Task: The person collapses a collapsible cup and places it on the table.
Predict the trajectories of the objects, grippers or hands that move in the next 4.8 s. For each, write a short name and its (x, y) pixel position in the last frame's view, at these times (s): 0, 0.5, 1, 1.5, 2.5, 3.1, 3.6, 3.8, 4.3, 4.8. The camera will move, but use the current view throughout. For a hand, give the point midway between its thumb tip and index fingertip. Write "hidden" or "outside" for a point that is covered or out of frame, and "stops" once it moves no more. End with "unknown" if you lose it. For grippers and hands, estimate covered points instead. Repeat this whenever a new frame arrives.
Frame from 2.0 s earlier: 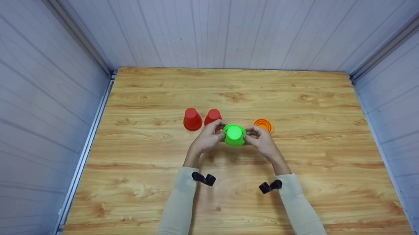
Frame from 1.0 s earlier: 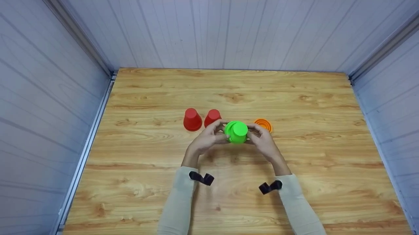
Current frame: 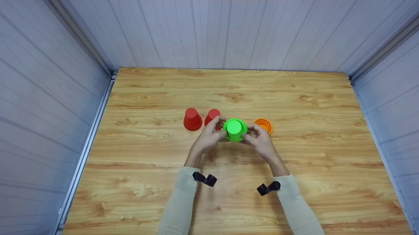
green collapsible cup: (234, 130) (234, 131) (236, 130) (237, 130) (235, 134) stops

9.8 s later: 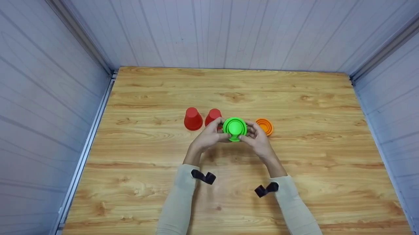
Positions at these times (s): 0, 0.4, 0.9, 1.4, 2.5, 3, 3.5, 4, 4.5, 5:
green collapsible cup: (234, 129) (234, 130) (234, 131) (235, 130) (235, 129) (234, 127) (235, 130) (236, 130) (240, 132) (249, 137)
left hand: (228, 129) (229, 129) (228, 130) (228, 130) (226, 128) (224, 126) (224, 123) (226, 124) (231, 126) (239, 132)
right hand: (237, 128) (237, 129) (237, 129) (237, 130) (241, 130) (242, 129) (241, 129) (243, 127) (248, 128) (256, 132)

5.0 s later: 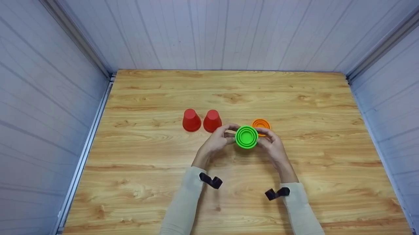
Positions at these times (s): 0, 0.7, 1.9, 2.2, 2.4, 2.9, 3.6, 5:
green collapsible cup: (247, 137) (254, 144) (261, 147) (263, 148) stops
left hand: (237, 133) (243, 139) (251, 143) (252, 144) (253, 144) (253, 145) (249, 144) (208, 121)
right hand: (253, 132) (260, 139) (268, 142) (269, 142) (270, 142) (271, 142) (273, 142) (276, 141)

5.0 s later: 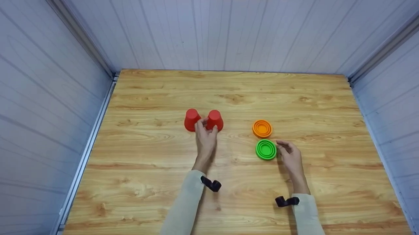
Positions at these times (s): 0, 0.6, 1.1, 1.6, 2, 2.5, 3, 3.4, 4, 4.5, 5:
red collapsible cup: (215, 121) (215, 120) (216, 121) (229, 127) (238, 133) (241, 134) (243, 136) (244, 137) (242, 140) (241, 147) (240, 150)
left hand: (210, 122) (212, 115) (213, 115) (225, 120) (234, 124) (239, 127) (244, 130) (246, 132) (234, 127) (236, 134) (235, 140)
right hand: (277, 142) (278, 142) (278, 142) (275, 141) (270, 138) (259, 134) (252, 131) (252, 131) (249, 133) (245, 136) (243, 141)

